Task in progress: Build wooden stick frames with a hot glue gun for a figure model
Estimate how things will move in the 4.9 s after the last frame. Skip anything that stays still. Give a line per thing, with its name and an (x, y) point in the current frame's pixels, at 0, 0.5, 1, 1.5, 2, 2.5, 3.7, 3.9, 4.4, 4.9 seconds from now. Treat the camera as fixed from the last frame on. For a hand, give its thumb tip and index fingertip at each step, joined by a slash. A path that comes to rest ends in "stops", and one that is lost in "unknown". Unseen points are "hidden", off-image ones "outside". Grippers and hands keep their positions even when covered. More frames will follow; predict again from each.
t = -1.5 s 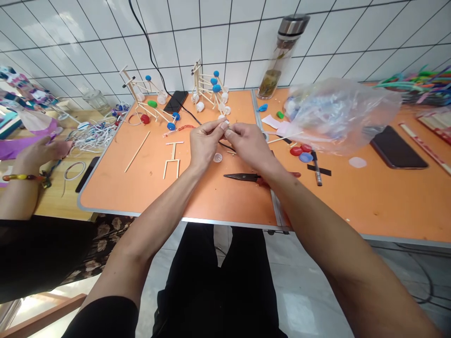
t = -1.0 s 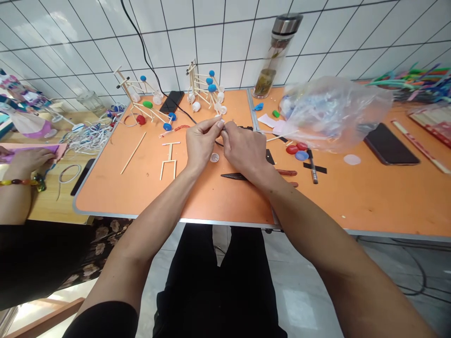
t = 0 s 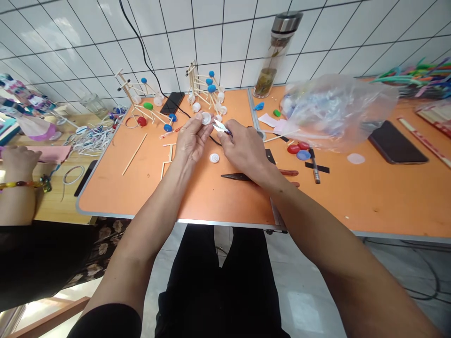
white plastic bottle cap: (206, 118) (215, 118) (217, 118) (218, 118) (222, 119) (221, 116) (219, 123) (214, 122) (205, 123) (207, 123)
left hand: (203, 108)/(206, 115) (212, 111)/(214, 115) (217, 111)/(217, 116) (217, 113)/(217, 115) (222, 117)/(221, 115) (222, 117)/(220, 113) (218, 122)/(221, 120) (210, 120)/(211, 118) (202, 120)/(204, 119) (203, 121)/(206, 119)

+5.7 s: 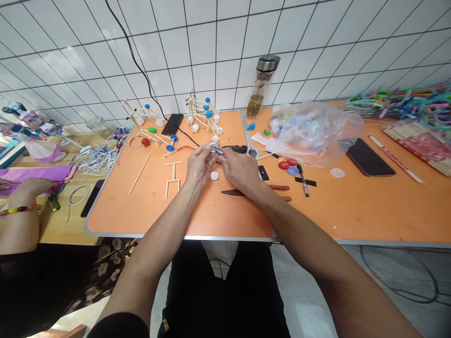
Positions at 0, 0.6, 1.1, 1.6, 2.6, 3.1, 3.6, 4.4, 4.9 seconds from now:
left hand: (209, 145)/(212, 144) (214, 144)/(214, 145) (218, 148)/(220, 144) (219, 145)/(220, 142) stops

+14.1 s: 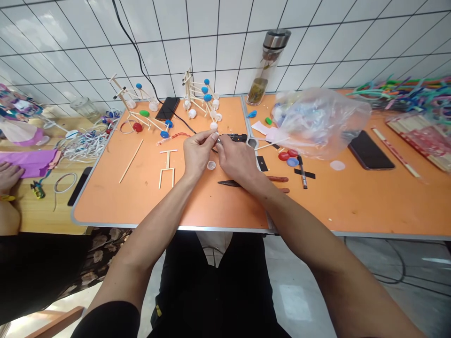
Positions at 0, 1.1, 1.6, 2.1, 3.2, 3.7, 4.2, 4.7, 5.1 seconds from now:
white plastic bottle cap: (216, 134) (215, 130) (195, 124) (197, 125) (214, 129) (216, 129) (217, 124) (218, 127) (215, 130)
small metal scissors: (218, 141) (219, 139) (214, 170) (214, 155) (221, 136) stops
left hand: (220, 132)/(218, 131) (217, 128)/(213, 127) (189, 119)/(194, 116) (192, 121)/(196, 117) (212, 125)/(214, 127) (216, 125)/(215, 125) (216, 124)/(212, 120) (218, 126)/(215, 123) (219, 128)/(217, 127)
right hand: (218, 144)/(217, 147) (218, 145)/(219, 143) (213, 176)/(219, 178) (213, 160)/(218, 164) (223, 141)/(226, 142) (222, 141)/(225, 141) (219, 132)/(219, 145) (218, 135)/(218, 148) (218, 141)/(219, 145)

